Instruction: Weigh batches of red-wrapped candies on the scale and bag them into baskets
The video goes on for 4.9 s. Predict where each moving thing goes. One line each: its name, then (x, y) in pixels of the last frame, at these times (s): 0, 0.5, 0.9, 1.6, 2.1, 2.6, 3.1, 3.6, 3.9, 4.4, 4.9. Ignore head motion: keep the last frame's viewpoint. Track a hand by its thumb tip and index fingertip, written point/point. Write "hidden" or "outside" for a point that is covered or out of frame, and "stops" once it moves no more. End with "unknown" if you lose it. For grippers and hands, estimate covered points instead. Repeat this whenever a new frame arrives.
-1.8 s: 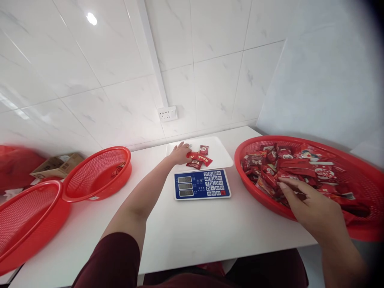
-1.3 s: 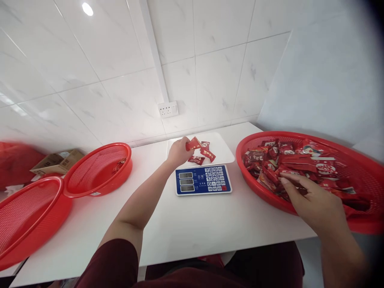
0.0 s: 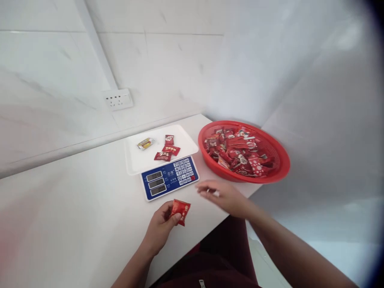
pink-red and white candy packet: hidden hidden hidden (211, 139) (205, 132) (159, 147) (159, 147) (159, 147) (159, 147) (171, 130) hidden
right hand: (202, 191)/(196, 188) (231, 144)/(230, 143) (232, 141)/(229, 135) (214, 140)/(215, 139) (205, 130)/(210, 135) (172, 137)/(171, 137) (219, 165)/(218, 157) (217, 165)/(217, 158) (169, 154)/(167, 148) (174, 136)/(172, 125) (213, 153)/(207, 155)

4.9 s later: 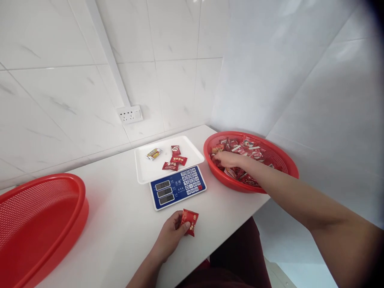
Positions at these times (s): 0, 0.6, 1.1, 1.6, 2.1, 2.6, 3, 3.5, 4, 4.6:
red plastic mesh basket: (37, 228) (37, 228) (37, 228) (37, 228) (37, 228) (37, 228) (37, 228) (37, 228) outside (11, 250)
bright red and gold candy packet: (190, 222) (190, 221) (192, 222) (193, 222) (195, 223) (195, 223) (191, 223) (210, 208) (252, 158) (252, 158)
dark red candy packet with white label: hidden hidden (202, 147) (164, 161) stops
left hand: (191, 221)/(191, 216) (191, 221)/(192, 216) (192, 223)/(192, 218) (191, 224)/(191, 220) (191, 224)/(191, 220) (191, 224)/(192, 220) (192, 225)/(191, 218) (188, 223)/(181, 204) (98, 203)/(86, 191) (100, 198)/(98, 183)
right hand: (219, 162)/(214, 164) (217, 156)/(215, 158) (204, 146)/(205, 149) (200, 158)/(196, 150) (225, 182)/(223, 170) (225, 180)/(224, 170) (226, 179)/(223, 170) (214, 199)/(205, 194) (209, 205)/(201, 198) (193, 223)/(188, 226)

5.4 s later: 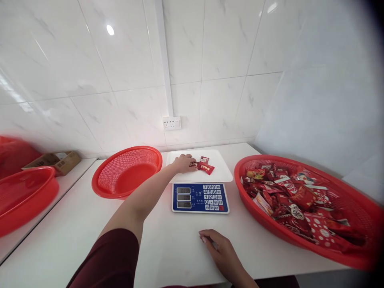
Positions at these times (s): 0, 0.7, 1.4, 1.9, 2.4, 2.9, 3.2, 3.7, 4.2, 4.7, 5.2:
pair of red candy packets: (205, 165) (205, 165) (212, 163) (152, 157) hidden hidden hidden hidden hidden hidden hidden
small bunch of red candy packets: hidden hidden hidden hidden hidden hidden hidden (262, 174) (229, 160) (195, 170) (197, 169)
left hand: (198, 170)/(197, 163) (158, 158)/(157, 147) (216, 168)/(214, 162) (160, 157)/(157, 156) (145, 177)/(145, 165) (168, 167)/(167, 160) (171, 167)/(171, 161) (173, 170)/(174, 165) (182, 175)/(184, 168) (164, 166)/(163, 156) (163, 167)/(162, 157)
right hand: (204, 236)/(198, 236) (204, 237)/(198, 236) (206, 236)/(199, 235) (208, 237)/(199, 234) (230, 223)/(220, 216) (239, 177)/(243, 182) unknown

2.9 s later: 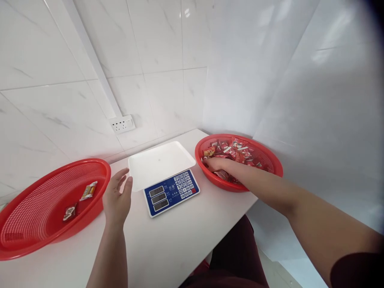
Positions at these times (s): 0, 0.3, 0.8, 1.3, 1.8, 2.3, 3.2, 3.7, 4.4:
small bunch of red candy packets: hidden hidden (214, 152) (189, 149) (163, 168) stops
pale pink and orange snack packet: hidden hidden hidden hidden hidden hidden (217, 170) (218, 151) hidden
left hand: (131, 177)/(127, 169) (134, 176)/(133, 169) (138, 177)/(138, 171) (150, 179)/(150, 171) (125, 178)/(120, 167) (124, 180)/(120, 168) (140, 178)/(137, 167) (143, 179)/(140, 169) (145, 181)/(142, 170)

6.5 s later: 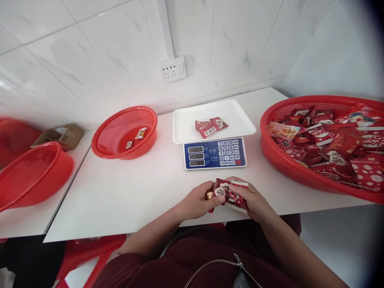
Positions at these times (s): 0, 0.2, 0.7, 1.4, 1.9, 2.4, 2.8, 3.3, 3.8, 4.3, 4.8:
dark red candy packet with white label: (220, 191) (213, 177) (201, 113) (200, 118) (200, 118) (200, 118) (200, 118) (200, 118) (200, 118) hidden hidden
red and white patterned candy packet: (238, 196) (237, 194) (241, 193) (242, 193) (241, 191) (233, 175) (228, 175) (212, 167) (206, 116) stops
shiny red and gold candy packet: (210, 196) (204, 184) (203, 183) (201, 181) (210, 194) (212, 175) (206, 173) (202, 177) (199, 181) (217, 197) (217, 194)
red and black candy packet: hidden hidden hidden hidden hidden (226, 186) (228, 194) (228, 171) (237, 185) (245, 198) (232, 190)
left hand: (223, 196)/(223, 194) (217, 180)/(215, 181) (208, 115)/(203, 120) (205, 186)/(205, 170) (212, 202)/(216, 183) (228, 194)/(221, 170) (216, 180)/(220, 167) (202, 167)/(206, 178) (206, 173)/(210, 171) (222, 204)/(223, 176) (222, 203)/(216, 171)
right hand: (228, 185)/(225, 185) (231, 183)/(226, 181) (239, 182)/(231, 181) (237, 182)/(230, 180) (241, 178)/(231, 175) (235, 164)/(224, 160) (225, 170)/(215, 166) (215, 167)/(211, 167) (225, 117)/(231, 106) (235, 182)/(231, 175) (219, 189)/(221, 192)

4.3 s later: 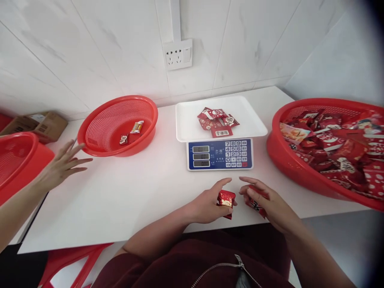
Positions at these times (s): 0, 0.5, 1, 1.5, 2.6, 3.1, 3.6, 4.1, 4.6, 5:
red plastic mesh basket: (118, 126) (118, 126) (118, 126) (118, 126) (118, 126) (118, 126) (118, 126) (118, 126) (84, 138) (103, 141)
shiny red and gold candy packet: (226, 202) (226, 199) outside hidden hidden hidden hidden hidden hidden hidden
red and black candy packet: (256, 204) (244, 195) outside hidden hidden hidden hidden hidden hidden hidden
small red candy packet: hidden hidden hidden hidden (305, 113) (222, 124) stops
left hand: (232, 211)/(232, 179) (232, 209)/(224, 173) (235, 199)/(234, 185) (233, 199)/(234, 187) (234, 208)/(238, 193) (235, 210)/(237, 194) (234, 209)/(237, 194) (159, 142)/(155, 133) (125, 146)/(111, 137) (145, 148)/(139, 139)
right hand: (246, 186)/(239, 177) (229, 195)/(230, 197) (355, 150)/(348, 148) (311, 141)/(308, 133) (297, 110)/(291, 112) (245, 119)/(241, 116) (236, 187)/(231, 184) stops

